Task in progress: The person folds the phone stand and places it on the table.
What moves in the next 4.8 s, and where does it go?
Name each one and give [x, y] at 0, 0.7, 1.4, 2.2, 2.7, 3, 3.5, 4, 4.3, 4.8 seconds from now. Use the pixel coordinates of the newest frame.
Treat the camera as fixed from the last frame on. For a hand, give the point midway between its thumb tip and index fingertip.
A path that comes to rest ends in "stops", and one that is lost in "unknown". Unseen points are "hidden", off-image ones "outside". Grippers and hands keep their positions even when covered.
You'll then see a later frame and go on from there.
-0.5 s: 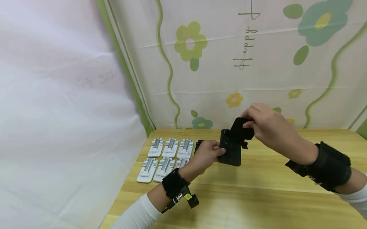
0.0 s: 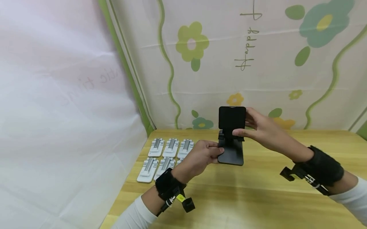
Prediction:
black folding phone stand: [231, 136] [233, 140] [230, 140] [226, 136] [226, 137] [225, 138] [224, 140] [223, 143] [223, 140] [209, 159]
left hand: [227, 152] [228, 155] [224, 151] [220, 139] [221, 142] [220, 142] [218, 139] [217, 140] [226, 147] [209, 168]
right hand: [237, 121] [234, 127] [234, 119] [225, 149] [233, 131] [230, 137] [229, 140] [231, 147] [227, 149] [235, 147]

